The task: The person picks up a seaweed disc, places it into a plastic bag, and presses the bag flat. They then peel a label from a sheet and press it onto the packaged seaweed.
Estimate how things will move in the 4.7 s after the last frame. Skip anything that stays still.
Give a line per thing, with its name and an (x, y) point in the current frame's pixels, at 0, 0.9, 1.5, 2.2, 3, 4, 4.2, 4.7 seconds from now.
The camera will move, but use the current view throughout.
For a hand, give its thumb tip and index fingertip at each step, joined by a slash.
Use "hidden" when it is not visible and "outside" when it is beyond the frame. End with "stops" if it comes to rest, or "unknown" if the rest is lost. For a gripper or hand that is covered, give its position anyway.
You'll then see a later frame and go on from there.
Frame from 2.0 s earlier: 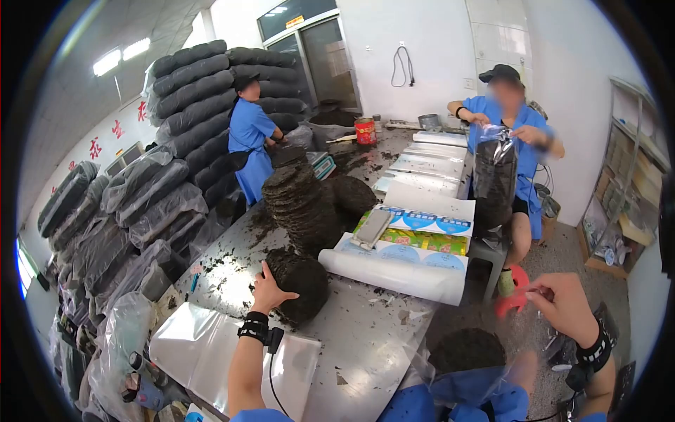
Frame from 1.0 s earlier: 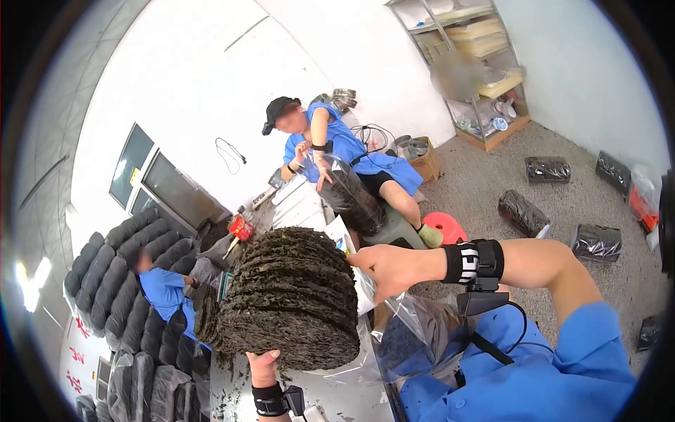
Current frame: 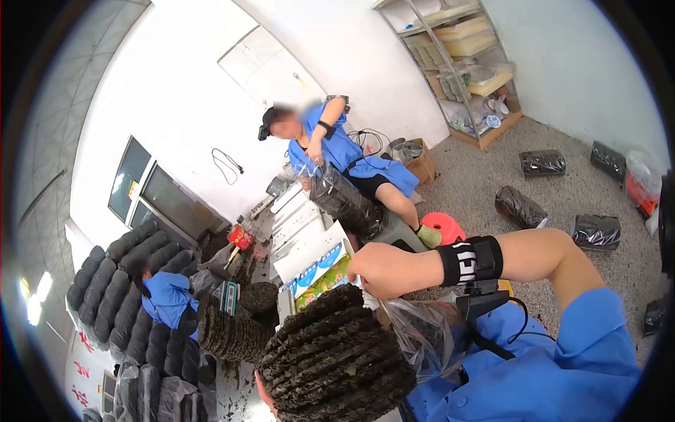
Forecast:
stack of dark seaweed discs: (335, 359) (341, 335) (357, 322) (375, 326) (419, 288) (390, 293) (399, 292) (400, 301)
clear plastic bag: (422, 338) (402, 331) (409, 330) (413, 319) (427, 286) (387, 287) (395, 284) (397, 296)
left hand: (298, 395)/(257, 357) (327, 376)/(285, 318) (326, 348)/(331, 280) (342, 303)/(352, 290) (354, 349)/(358, 331) (366, 309)/(360, 307) (366, 309)/(361, 310) (346, 321)/(348, 322)
right hand: (368, 285)/(349, 276) (361, 276)/(354, 269) (367, 265)/(365, 259) (359, 254)/(358, 248) (387, 217)/(387, 212) (403, 211)/(405, 214) (436, 226)/(427, 219) (433, 257)/(432, 257)

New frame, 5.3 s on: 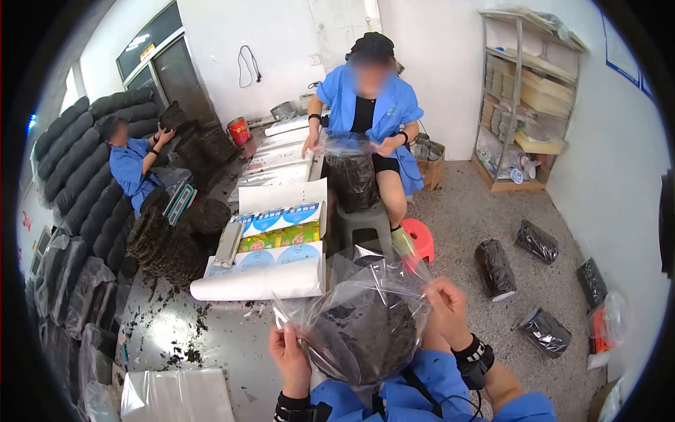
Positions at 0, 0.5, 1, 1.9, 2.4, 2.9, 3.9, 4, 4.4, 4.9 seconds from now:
stack of dark seaweed discs: (364, 335) (362, 338) (366, 326) (375, 347) (366, 352) (359, 349) (350, 350) (354, 348) (359, 343) (366, 335)
clear plastic bag: (361, 325) (361, 333) (366, 320) (373, 341) (366, 348) (359, 348) (348, 350) (352, 348) (359, 343) (369, 335)
left hand: (289, 326)/(294, 332) (279, 321)/(292, 333) (272, 319)/(285, 331) (318, 327)/(323, 343) (288, 332)/(289, 335) (288, 344)/(287, 344) (287, 354)/(296, 345) (283, 352)/(289, 341) (335, 361)/(327, 339) (398, 378)/(374, 337)
right hand: (431, 289)/(426, 298) (432, 299)/(433, 308) (455, 280)/(446, 302) (421, 312)/(416, 327) (432, 314)/(431, 315) (432, 329)/(427, 318) (337, 368)/(315, 345) (339, 369)/(317, 345) (344, 367)/(328, 337) (448, 325)/(454, 293)

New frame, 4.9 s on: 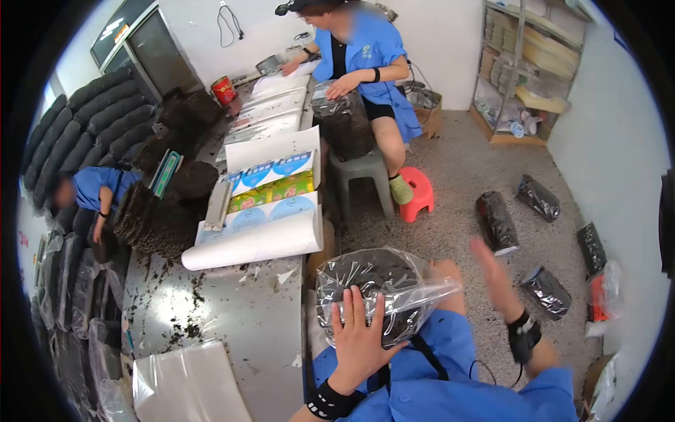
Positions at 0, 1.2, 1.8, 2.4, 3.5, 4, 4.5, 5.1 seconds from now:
stack of dark seaweed discs: (371, 295) (374, 281) (358, 284) (355, 323) (358, 318) (356, 314) (351, 309) (353, 292)
clear plastic bag: (374, 295) (374, 281) (358, 284) (355, 323) (358, 318) (356, 314) (351, 309) (353, 292)
pale blue round label: (291, 209) (291, 209) (291, 209) (291, 209) (291, 209) (291, 220) (293, 188) (353, 294)
long sheet of pale blue labels: (256, 234) (256, 234) (256, 234) (251, 242) (255, 266) (255, 262) stops
left hand: (407, 344)/(380, 298) (410, 331)/(410, 296) (391, 338)/(368, 291) (367, 363)/(365, 337) (364, 365)/(367, 343) (364, 363)/(366, 341) (361, 353)/(360, 326) (369, 346)/(368, 323)
right hand: (460, 282)/(465, 246) (424, 277)/(422, 259) (374, 305)/(368, 276) (302, 227)/(312, 211) (305, 253)/(297, 236) (294, 240)/(296, 235) (305, 171)/(309, 175) (368, 336)/(366, 292)

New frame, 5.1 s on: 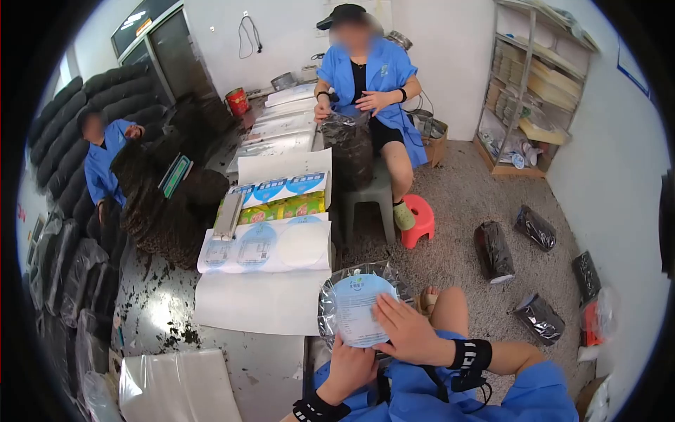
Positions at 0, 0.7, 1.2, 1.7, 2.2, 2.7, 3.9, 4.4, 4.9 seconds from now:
stack of dark seaweed discs: (364, 308) (371, 308) (461, 265) (474, 265) (388, 302) (385, 308) (392, 307) (389, 307) (386, 310)
clear plastic bag: (364, 308) (371, 308) (438, 283) (439, 267) (385, 298) (383, 304) (391, 304) (389, 302) (386, 306)
pale blue round label: (365, 309) (369, 306) (476, 250) (516, 256) hidden hidden hidden hidden hidden
left hand: (375, 360)/(375, 338) (329, 326)/(332, 321) (360, 309)/(365, 311) (378, 282)/(371, 274) (423, 324)/(412, 295) (319, 301)/(296, 287) (349, 322)/(340, 299) (378, 327)/(358, 302) (377, 333)/(366, 316)
right hand: (377, 349)/(378, 308) (365, 322)/(354, 293) (491, 255)/(489, 240) (501, 265)/(491, 263) (427, 310)/(430, 278) (424, 311)/(424, 281) (440, 300)/(441, 282) (401, 320)/(400, 296) (410, 322)/(406, 307)

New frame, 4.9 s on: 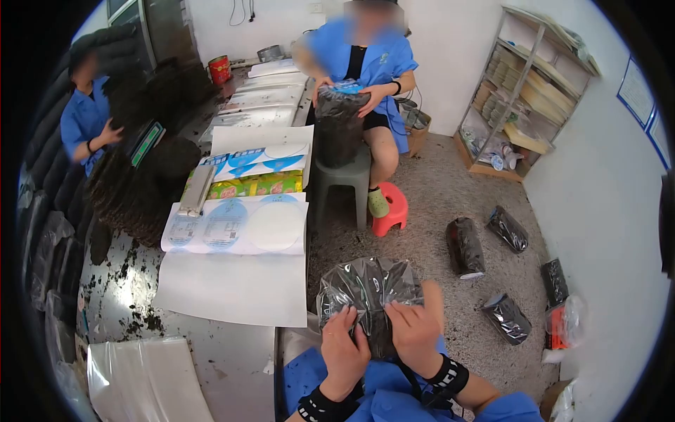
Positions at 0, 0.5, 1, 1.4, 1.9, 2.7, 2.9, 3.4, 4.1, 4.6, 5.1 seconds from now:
stack of dark seaweed discs: (371, 306) (347, 311) (336, 324) (326, 327) (334, 324) (335, 327) (335, 321) (326, 327) (347, 316) (367, 309) (367, 302)
clear plastic bag: (371, 302) (346, 306) (334, 319) (326, 321) (334, 317) (334, 320) (335, 314) (326, 320) (347, 313) (367, 305) (367, 298)
bright blue round label: hidden outside outside outside outside outside outside outside outside (357, 309) (360, 300)
left hand: (360, 330)/(348, 311) (353, 332)/(334, 304) outside outside outside unknown
right hand: (397, 319)/(393, 304) (364, 335)/(355, 306) (360, 337)/(339, 316) (357, 339)/(332, 316) (373, 334)/(341, 306) (370, 335)/(340, 307) (376, 333)/(345, 305) (365, 337)/(336, 310) (363, 339)/(345, 316) (367, 344)/(366, 332) (369, 341)/(370, 330)

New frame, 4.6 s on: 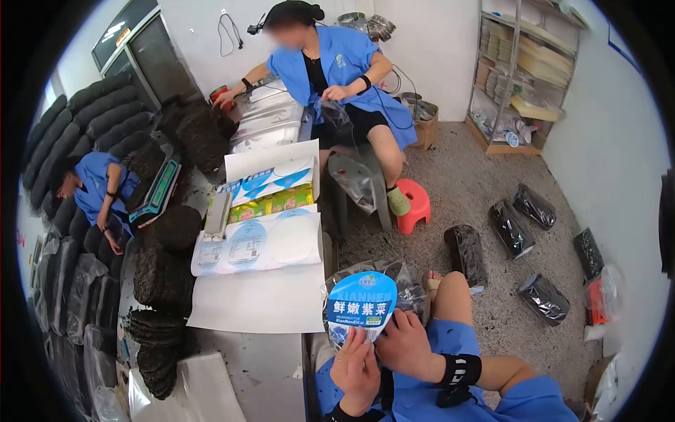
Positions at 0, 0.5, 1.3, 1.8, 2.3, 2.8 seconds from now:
stack of dark seaweed discs: (377, 308) (376, 300) (371, 306) (394, 303) hidden hidden
clear plastic bag: (377, 304) (376, 297) (371, 304) (394, 301) hidden hidden
bright blue round label: (361, 308) (363, 298) (365, 297) (392, 299) hidden hidden
left hand: (367, 346)/(366, 342) (363, 327)/(362, 320) (395, 304)/(375, 270) (355, 312)/(353, 297) (416, 315)/(417, 296) outside
right hand: (380, 342)/(377, 330) (381, 339)/(381, 328) (400, 313)/(392, 296) (429, 308)/(436, 281) (581, 272)/(603, 266) (284, 376)/(267, 368)

